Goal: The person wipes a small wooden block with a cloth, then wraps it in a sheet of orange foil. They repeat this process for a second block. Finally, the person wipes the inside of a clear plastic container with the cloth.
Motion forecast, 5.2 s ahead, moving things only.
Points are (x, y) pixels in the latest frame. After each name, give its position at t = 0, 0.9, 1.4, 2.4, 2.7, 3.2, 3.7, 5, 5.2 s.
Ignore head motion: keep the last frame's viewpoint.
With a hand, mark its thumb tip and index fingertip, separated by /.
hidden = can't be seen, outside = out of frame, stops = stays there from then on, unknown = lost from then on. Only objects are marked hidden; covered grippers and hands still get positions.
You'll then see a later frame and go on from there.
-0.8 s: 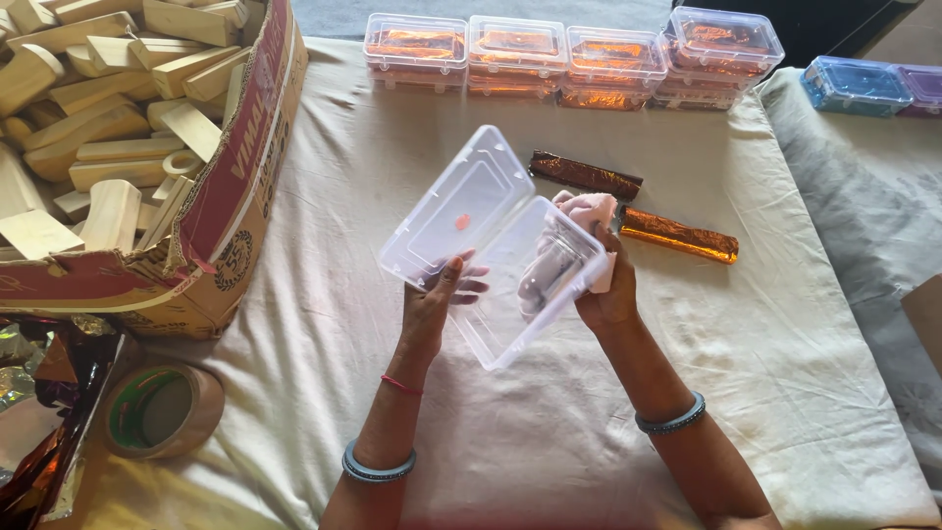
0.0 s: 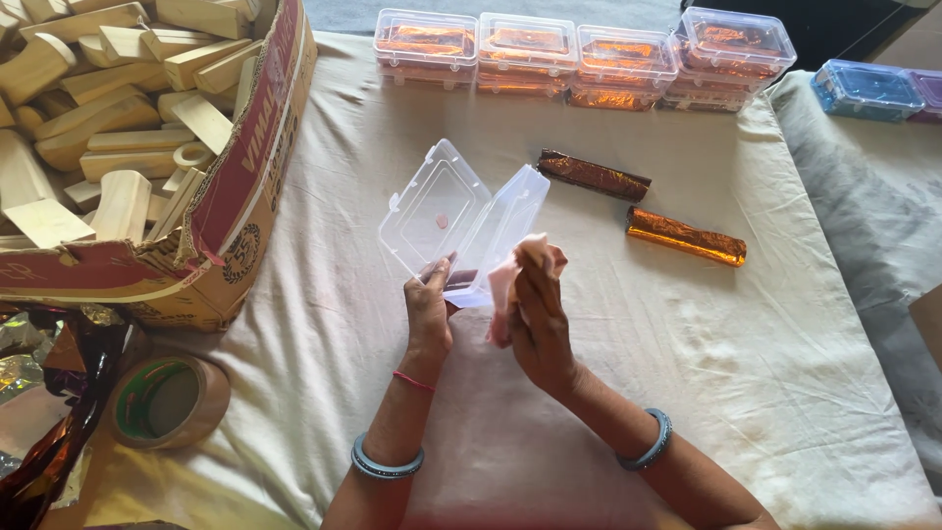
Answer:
clear plastic container with hinged lid: (467, 228) (478, 233) (444, 228) (505, 252) (498, 242) (507, 265) (514, 239) (507, 246) (516, 249)
pale pink cloth: (518, 280) (491, 302) (548, 282) (582, 239) (516, 285) (659, 221) (498, 292) (478, 345) (484, 337)
left hand: (444, 263)/(457, 254) (447, 273)/(471, 265) (403, 247)/(432, 235) (483, 277)/(504, 280) (473, 274)/(490, 276) (464, 257)/(471, 245) (464, 256)/(479, 241) (452, 259)/(476, 247) (463, 263)/(485, 252)
right hand: (519, 302)/(519, 264) (472, 337)/(457, 320) (556, 280)/(543, 259) (569, 253)/(586, 218) (512, 304)/(516, 265) (661, 231)/(677, 209) (498, 311)/(482, 285) (483, 364)/(456, 325) (489, 359)/(476, 331)

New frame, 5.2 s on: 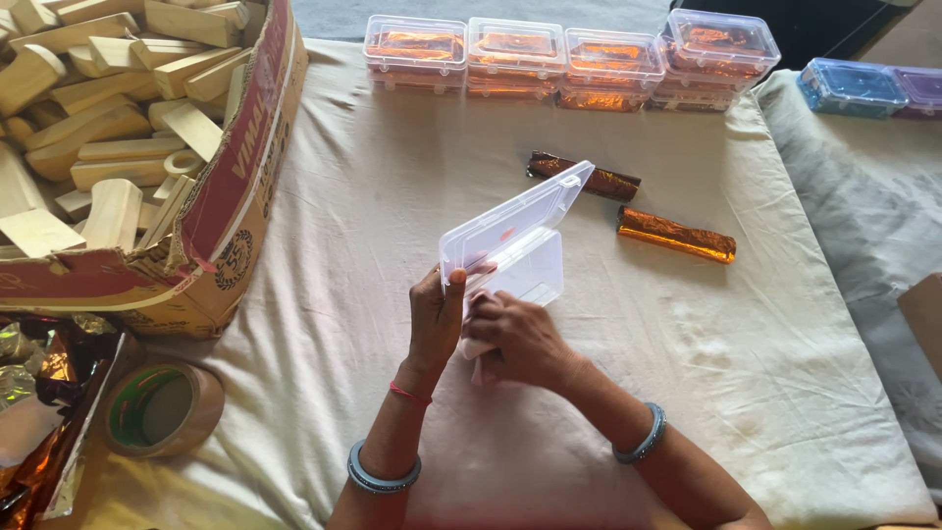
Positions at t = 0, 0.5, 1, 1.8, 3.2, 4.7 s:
clear plastic container with hinged lid: (509, 250) (495, 254) (503, 286) (510, 278) (486, 257) (503, 275)
pale pink cloth: (480, 339) (501, 321) (521, 228) (439, 274) (752, 288) (752, 288)
left hand: (456, 265)/(479, 254) (442, 259)/(476, 260) (483, 276)/(481, 258) (453, 273)/(472, 277) (442, 256)/(416, 234) (445, 282)/(430, 247)
right hand: (485, 360)/(472, 332) (507, 338)/(503, 304) (512, 230)/(525, 193) (451, 290)/(443, 259) (550, 293)/(548, 271) (607, 193)/(611, 175)

